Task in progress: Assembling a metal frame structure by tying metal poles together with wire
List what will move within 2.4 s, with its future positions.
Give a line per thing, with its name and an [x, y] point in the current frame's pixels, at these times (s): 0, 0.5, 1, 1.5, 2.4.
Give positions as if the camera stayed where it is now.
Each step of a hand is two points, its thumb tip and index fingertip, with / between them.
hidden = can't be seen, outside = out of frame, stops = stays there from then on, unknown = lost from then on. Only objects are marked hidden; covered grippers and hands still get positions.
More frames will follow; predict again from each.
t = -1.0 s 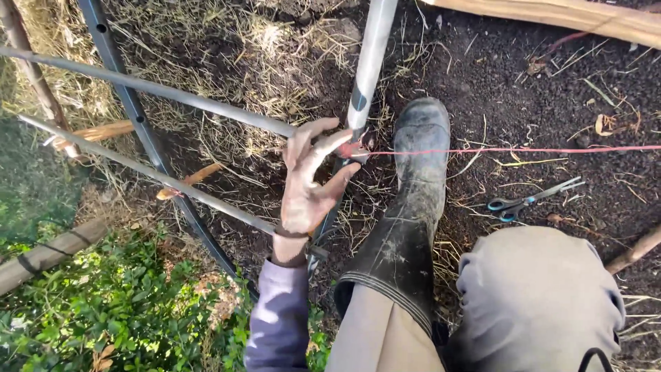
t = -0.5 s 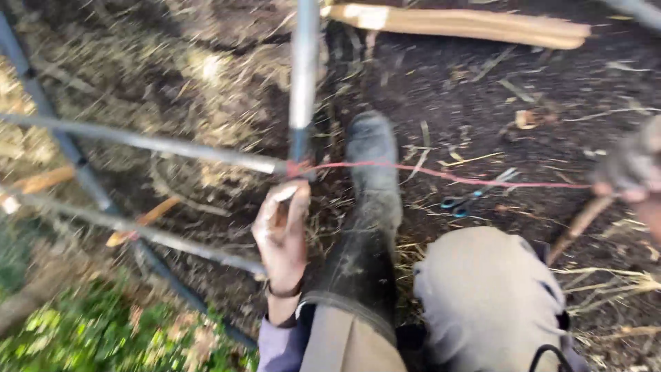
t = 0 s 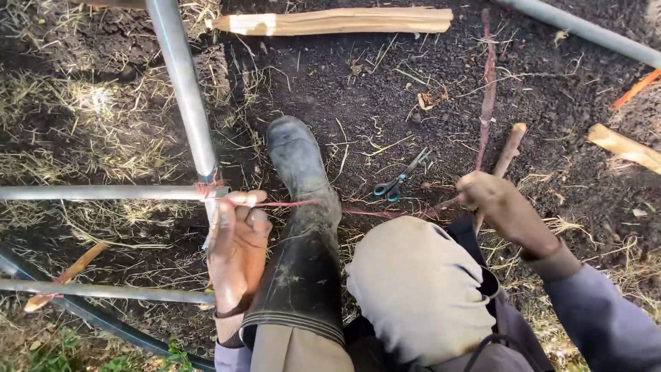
teal and black scissors: [400, 179] [400, 179] [380, 156] [343, 114] [266, 234]
red tying wire: [387, 214] [339, 198] [322, 211] [325, 196] [269, 216]
left hand: [227, 209]/[239, 200] [234, 219]/[240, 200] [221, 226]/[233, 215] [218, 221]/[242, 208] [231, 220]/[248, 213]
right hand: [466, 182]/[476, 204] [387, 183]/[383, 177] [389, 195]/[387, 197] [334, 137]/[338, 128] [298, 219]/[280, 231]

